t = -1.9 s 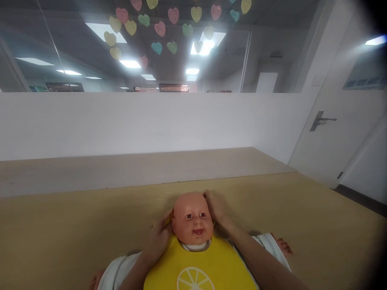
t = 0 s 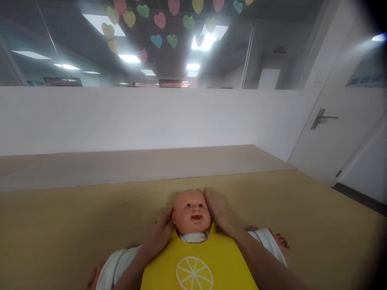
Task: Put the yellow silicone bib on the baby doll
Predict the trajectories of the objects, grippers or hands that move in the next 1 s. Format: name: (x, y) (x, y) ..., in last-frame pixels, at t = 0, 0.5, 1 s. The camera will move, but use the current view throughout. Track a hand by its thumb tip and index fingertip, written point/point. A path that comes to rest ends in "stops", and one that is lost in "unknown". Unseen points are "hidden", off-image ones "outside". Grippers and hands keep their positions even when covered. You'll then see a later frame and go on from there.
left hand: (174, 218)/(178, 207) (169, 219)/(173, 210) (172, 215)/(172, 217)

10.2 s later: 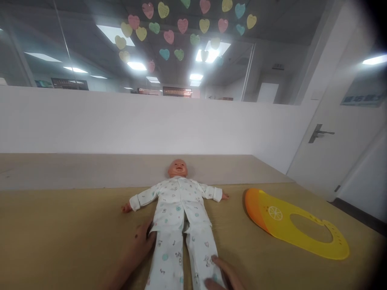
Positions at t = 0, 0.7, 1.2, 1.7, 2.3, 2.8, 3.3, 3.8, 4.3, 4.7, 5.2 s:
yellow silicone bib: (282, 217) (282, 217) (282, 217) (282, 217) (282, 217) (279, 216) (277, 222) (274, 250) stops
left hand: (153, 230)/(154, 220) (144, 210)/(148, 204) (142, 206)/(146, 203) (148, 207)/(152, 206) (147, 212)/(151, 213) (150, 210)/(153, 212) unknown

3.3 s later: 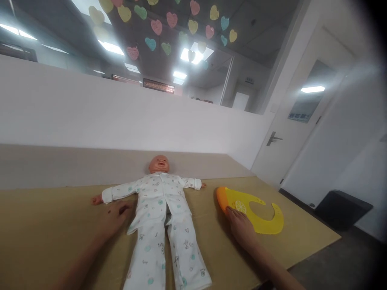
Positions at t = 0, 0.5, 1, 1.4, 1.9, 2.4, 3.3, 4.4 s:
yellow silicone bib: (244, 209) (241, 230) (240, 231) (241, 232) (240, 231) (241, 231) (213, 180) (164, 177)
right hand: (230, 216)/(225, 211) (258, 245)/(251, 237) (268, 210)/(270, 207) (267, 209)/(263, 200) (253, 205)/(253, 209) (252, 203)/(252, 203) (202, 121)/(206, 119) (150, 149)/(153, 151)

